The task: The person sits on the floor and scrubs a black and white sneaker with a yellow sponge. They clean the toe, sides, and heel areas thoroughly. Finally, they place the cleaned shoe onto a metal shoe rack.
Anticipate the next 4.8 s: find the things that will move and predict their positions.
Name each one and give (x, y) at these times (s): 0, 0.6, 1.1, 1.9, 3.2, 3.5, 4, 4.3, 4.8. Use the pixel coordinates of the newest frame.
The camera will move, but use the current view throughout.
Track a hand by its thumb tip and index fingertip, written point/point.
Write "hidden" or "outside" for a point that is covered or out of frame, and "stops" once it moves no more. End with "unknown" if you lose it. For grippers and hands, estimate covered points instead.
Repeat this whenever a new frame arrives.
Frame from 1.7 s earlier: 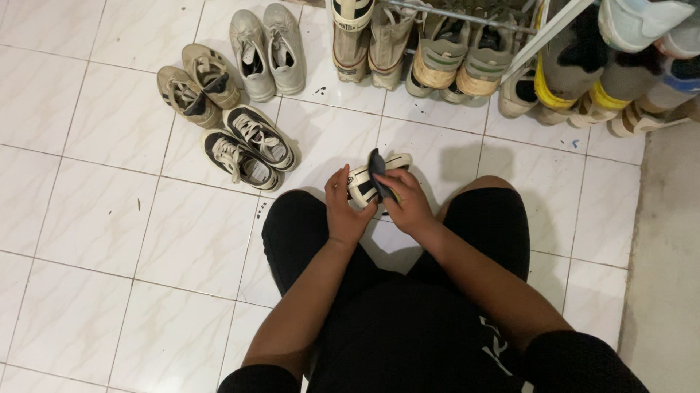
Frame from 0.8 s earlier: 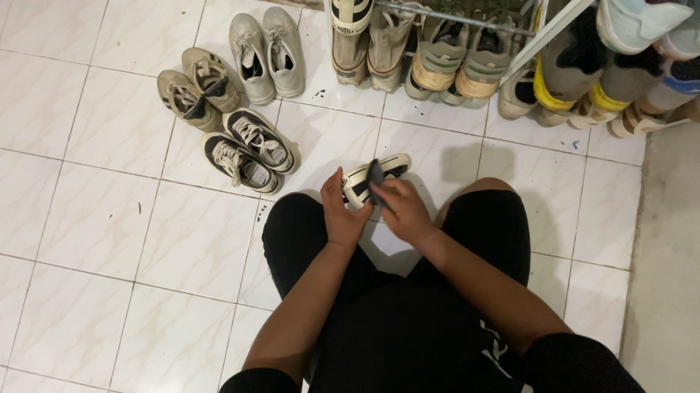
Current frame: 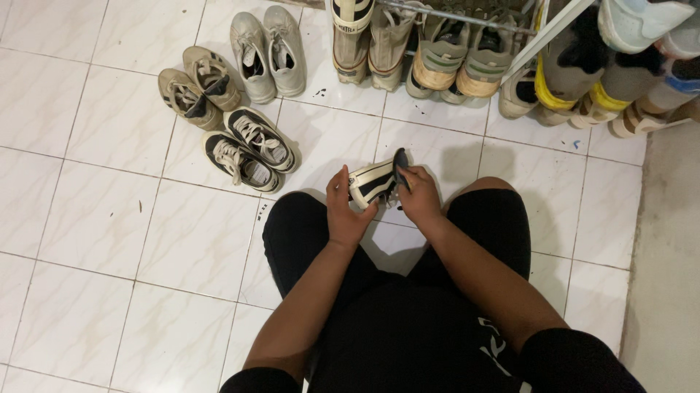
yellow sponge scrubber with dark back: (401, 168) (399, 164) (410, 163) (397, 167) (382, 177) (399, 167) (397, 167) (384, 167) (392, 165)
right hand: (399, 186)/(393, 167) (404, 179)/(399, 164) (408, 178)/(405, 162) (402, 187)/(394, 167) (389, 201)/(377, 177) (399, 186)/(393, 164) (401, 184)/(393, 163) (393, 192)/(380, 170) (397, 188)/(386, 166)

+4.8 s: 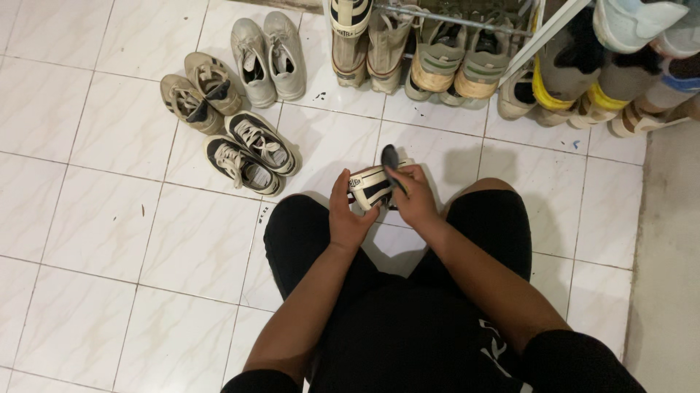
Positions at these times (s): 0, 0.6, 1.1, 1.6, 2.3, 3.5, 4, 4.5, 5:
yellow sponge scrubber with dark back: (392, 167) (387, 170) (392, 168) (392, 178) (392, 178) (386, 182) (384, 181) (381, 183) (387, 170)
right hand: (397, 190)/(385, 168) (395, 196)/(384, 176) (397, 190)/(388, 168) (396, 206)/(385, 183) (394, 202)/(384, 178) (388, 204)/(377, 183) (391, 202)/(376, 183) (388, 207)/(374, 187) (396, 199)/(381, 175)

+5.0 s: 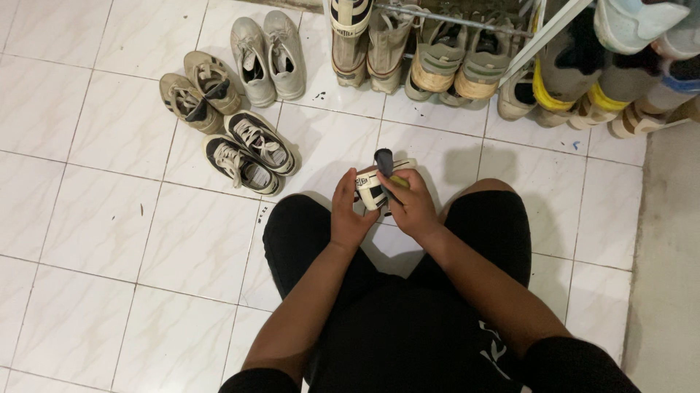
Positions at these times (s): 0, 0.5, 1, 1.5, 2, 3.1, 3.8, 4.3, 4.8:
yellow sponge scrubber with dark back: (387, 169) (398, 169) (399, 169) (395, 170) (394, 172) (391, 175) (399, 170) (386, 177) (403, 171)
left hand: (377, 210)/(352, 169) (375, 208)/(349, 168) (375, 208)/(349, 167) (375, 208)/(350, 169) (381, 204)/(348, 168) (361, 188)/(329, 172) (360, 189)/(326, 174) (375, 195)/(333, 173) (368, 188)/(341, 182)
right hand: (396, 198)/(382, 174) (402, 189)/(396, 169) (397, 190)/(395, 174) (399, 188)/(394, 174) (399, 193)/(395, 174) (394, 194)/(391, 172) (401, 187)/(400, 168) (394, 196)/(391, 172) (408, 184)/(405, 167)

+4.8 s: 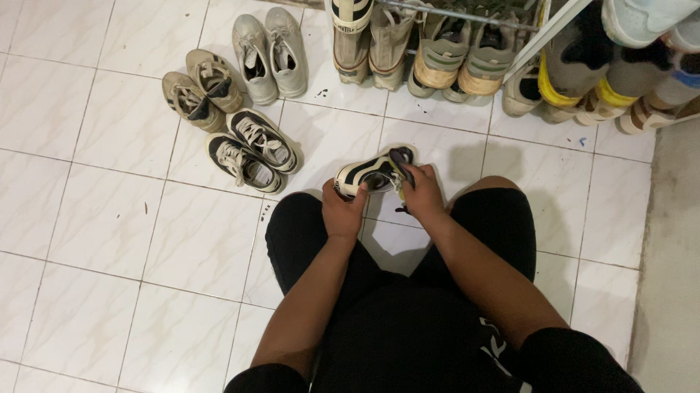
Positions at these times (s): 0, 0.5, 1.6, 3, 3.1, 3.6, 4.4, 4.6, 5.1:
black and white striped sneaker: (374, 174) (381, 173) (382, 170) (382, 178) (384, 176) (377, 164) (383, 159) stops
yellow sponge scrubber with dark back: (400, 168) (400, 165) (412, 149) (410, 152) (415, 149) (402, 148) (426, 144) (415, 157) (417, 158)
left hand: (365, 185)/(338, 180) (349, 182)/(341, 185) (356, 189)/(338, 183) (363, 192)/(344, 184) (362, 192)/(343, 184) (352, 190)/(335, 185) (342, 187)/(335, 184) stops
right hand: (406, 181)/(403, 164) (408, 182)/(401, 162) (421, 171)/(407, 149) (428, 168)/(403, 157) (437, 160)/(410, 152) (418, 163)/(399, 150) (429, 168)/(415, 142) (419, 182)/(406, 152) (418, 180)/(412, 148)

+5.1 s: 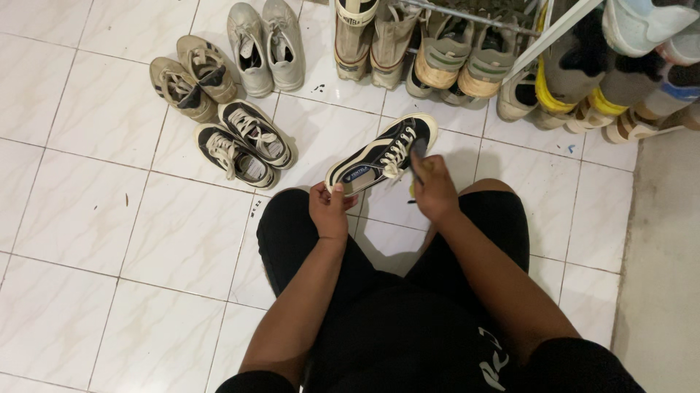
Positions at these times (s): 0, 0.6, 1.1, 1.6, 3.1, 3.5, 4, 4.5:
black and white striped sneaker: (382, 156) (385, 156) (385, 164) (384, 170) (379, 179) (380, 177) (379, 172) (380, 171)
yellow sponge scrubber with dark back: (418, 158) (419, 160) (408, 171) (406, 172) (392, 168) (382, 176) stops
left hand: (338, 184)/(333, 182) (344, 184)/(338, 183) (351, 184)/(341, 186) (358, 184)/(347, 188) stops
right hand: (418, 180)/(413, 149) (417, 176)/(414, 143) (400, 184)/(400, 158) (401, 189)/(399, 168) (402, 185)/(389, 167) (396, 195)/(383, 176) stops

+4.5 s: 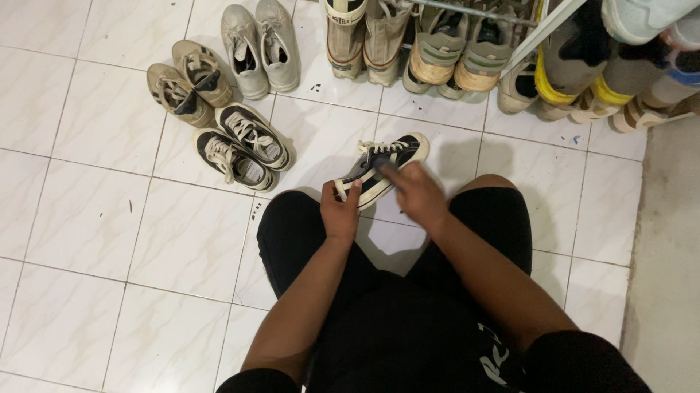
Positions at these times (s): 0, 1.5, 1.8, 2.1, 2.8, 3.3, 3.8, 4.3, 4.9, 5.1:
yellow sponge scrubber with dark back: (387, 171) (383, 175) (411, 158) (386, 176) (410, 153) (412, 153) (411, 152) (411, 157) (392, 171) (393, 167)
right hand: (399, 189)/(383, 169) (394, 198)/(377, 174) (410, 182)/(401, 155) (397, 196)/(381, 170) (413, 172)/(407, 147) (415, 168)/(408, 147) (413, 171)/(406, 147) (411, 173)/(403, 148) (396, 197)/(381, 173) (396, 190)/(383, 167)

